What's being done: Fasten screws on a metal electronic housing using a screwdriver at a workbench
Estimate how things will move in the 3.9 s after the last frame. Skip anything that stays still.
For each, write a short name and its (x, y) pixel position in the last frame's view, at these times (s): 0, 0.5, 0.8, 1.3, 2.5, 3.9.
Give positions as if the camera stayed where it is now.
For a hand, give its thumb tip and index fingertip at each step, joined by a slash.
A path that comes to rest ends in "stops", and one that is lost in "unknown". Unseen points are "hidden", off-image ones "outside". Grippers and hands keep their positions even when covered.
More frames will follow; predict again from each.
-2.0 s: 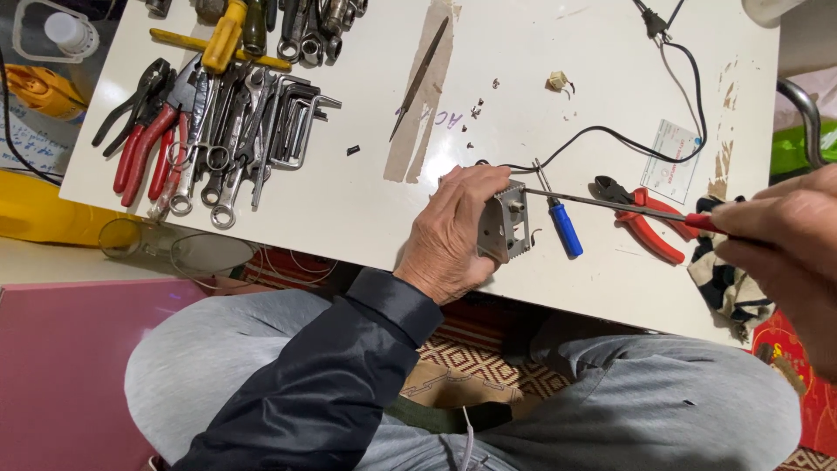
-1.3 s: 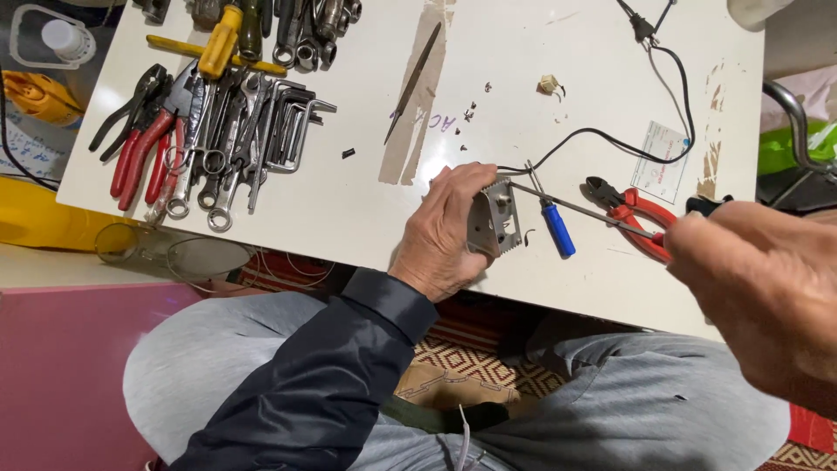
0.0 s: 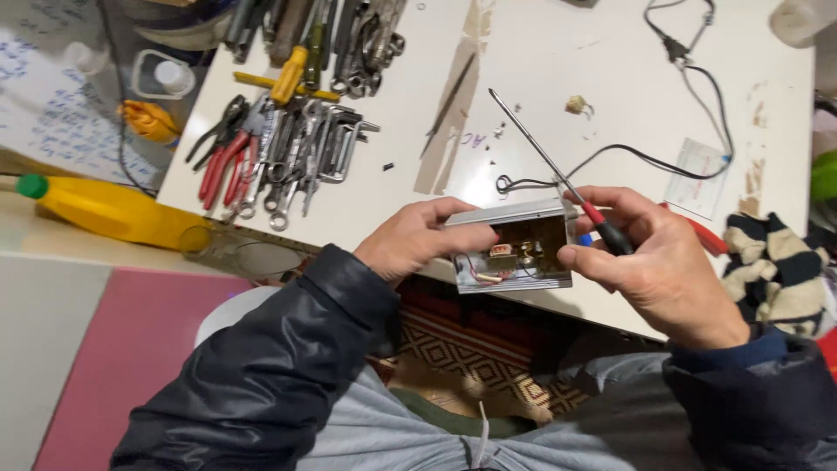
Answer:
silver metal electronic housing: (513, 247) (510, 231) (501, 218) (507, 214) (460, 173) (468, 179)
long screwdriver with red and black handle: (575, 194) (525, 190) (523, 179) (577, 158) (563, 162) (563, 162)
left hand: (491, 241)/(493, 224) (530, 271)/(495, 185) (505, 259)/(503, 177) (513, 254)/(504, 170) (476, 213)/(449, 139) (498, 214)/(445, 149)
right hand: (566, 254)/(568, 197) (521, 242)/(531, 191) (519, 225)/(530, 182) (593, 177)/(585, 167) (524, 170)/(529, 166) (517, 155)/(511, 155)

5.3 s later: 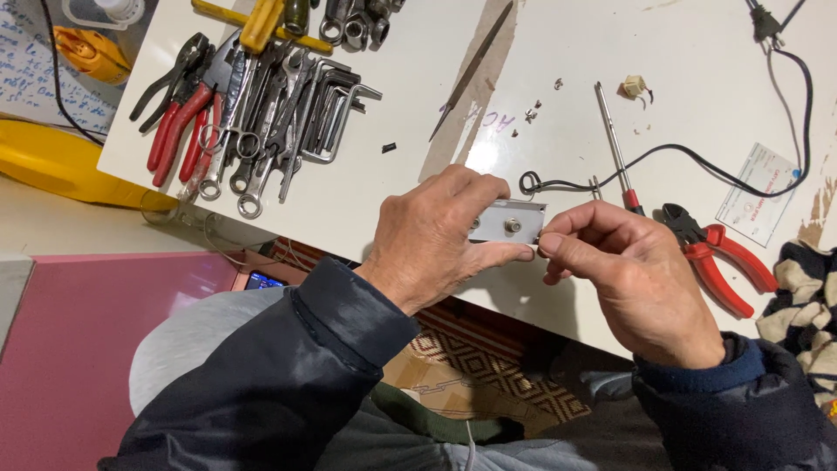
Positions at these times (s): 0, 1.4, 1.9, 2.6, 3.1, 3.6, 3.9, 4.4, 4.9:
small metal screw: (539, 245) (532, 239) (532, 236) (526, 238) (532, 234) (527, 235) (524, 234) (531, 232) (533, 234)
right hand: (546, 243)/(546, 241) (543, 238)/(547, 233) (541, 237)/(552, 232) (539, 233)/(549, 236) (546, 234)/(552, 233) (542, 228)/(560, 240) (535, 224)/(560, 245) (540, 227)/(556, 228) (540, 230)/(550, 230)

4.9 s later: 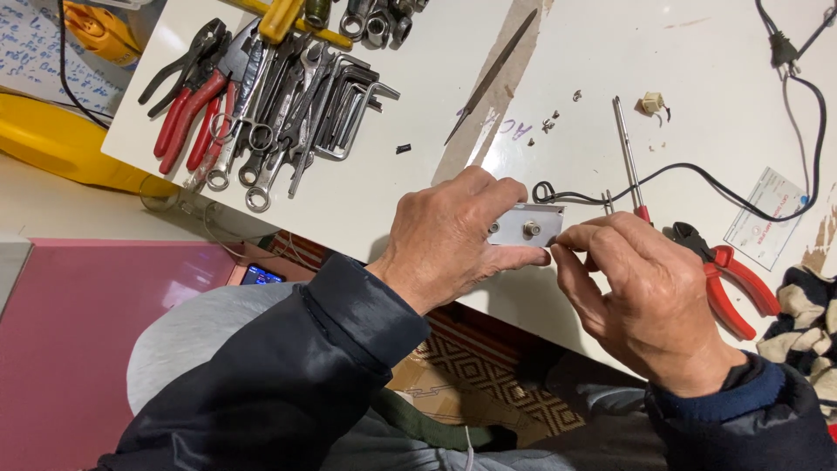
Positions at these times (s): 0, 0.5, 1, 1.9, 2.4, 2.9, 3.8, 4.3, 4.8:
small metal screw: (552, 246) (549, 244) (546, 245) (547, 244) (548, 244) (544, 246) (559, 229) stops
left hand: (545, 262)/(517, 198) (542, 259)/(516, 198) (538, 258)/(514, 195) (544, 256)/(510, 197) (545, 259)/(512, 196) (544, 256)/(512, 197) (541, 248)/(507, 191) (543, 250)/(529, 186) (548, 252)/(528, 193)
right hand: (559, 242)/(571, 243) (562, 236)/(578, 252) (561, 236)/(564, 240) (556, 243)/(567, 241) (559, 241)/(568, 244) (562, 239)/(577, 256) (538, 145)/(536, 133) (544, 138)/(541, 139) (586, 200)/(582, 200)

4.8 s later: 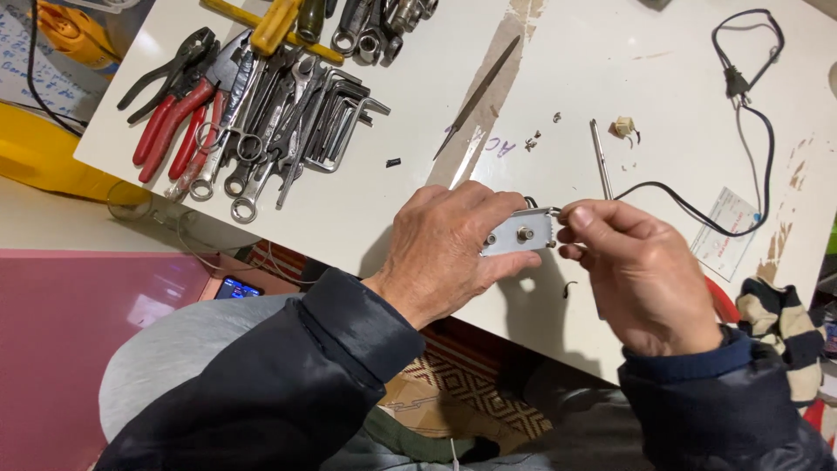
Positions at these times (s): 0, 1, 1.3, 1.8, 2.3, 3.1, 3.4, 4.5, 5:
right hand: (573, 214)/(569, 214) (565, 211)/(561, 212) (563, 213)/(559, 213) (558, 223)/(567, 202) (552, 211)/(577, 198) (543, 221)/(571, 195) (544, 221)/(574, 195) (558, 203)/(560, 214) (560, 204)/(562, 216)

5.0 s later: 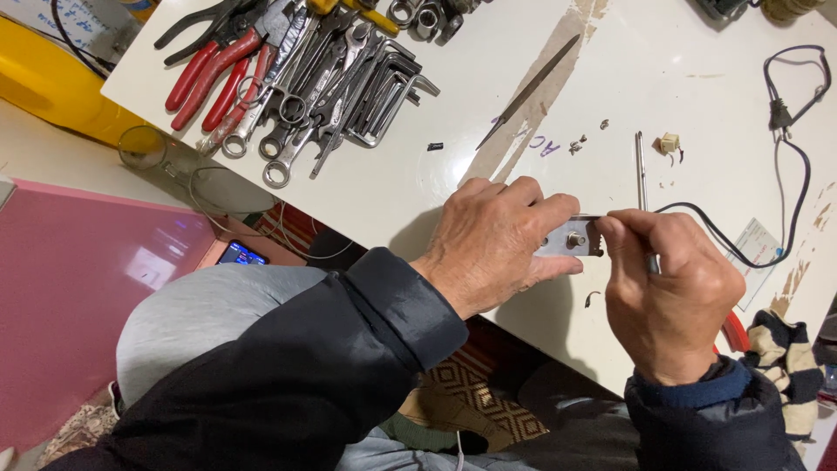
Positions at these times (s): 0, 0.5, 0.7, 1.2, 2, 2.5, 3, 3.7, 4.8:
silver metal electronic housing: (569, 238) (567, 236) (569, 236) (568, 238) (567, 239) (567, 238) (565, 235) (566, 235) (554, 230)
left hand: (576, 272)/(566, 209) (579, 257)/(589, 215) (575, 263)/(594, 204) (565, 268)/(584, 216) (568, 269)/(585, 216) (565, 267)/(585, 217) (566, 265)/(585, 215) (568, 262)/(585, 212) (561, 259)/(565, 205)

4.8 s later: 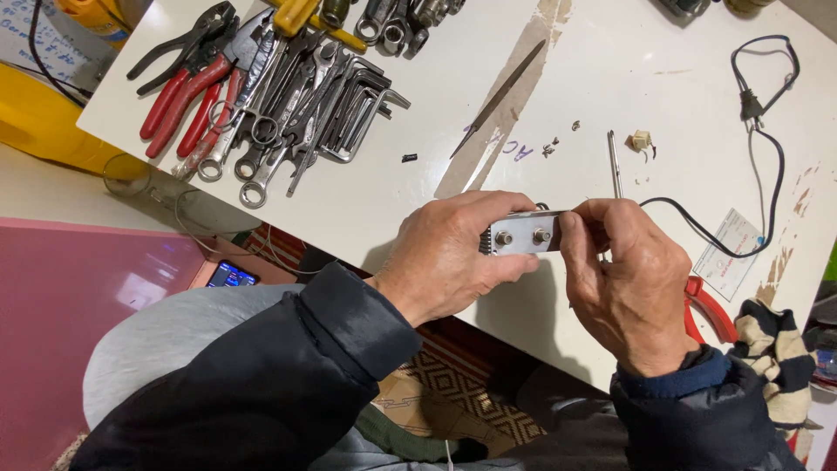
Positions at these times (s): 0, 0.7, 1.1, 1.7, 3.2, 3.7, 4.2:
small metal screw: hidden hidden (568, 203) (564, 208) (532, 176) (544, 184) (548, 187)
left hand: (532, 263)/(532, 209) (508, 274)/(518, 207) (523, 290)/(537, 200) (509, 289)/(532, 187) (528, 278)/(517, 176) (526, 278)/(529, 184) (520, 281)/(533, 185)
right hand: (572, 217)/(581, 222) (572, 213)/(583, 223) (567, 233)/(573, 207) (561, 228)/(563, 183) (572, 169)/(567, 175) (575, 263)/(575, 254) (575, 262)/(574, 263)

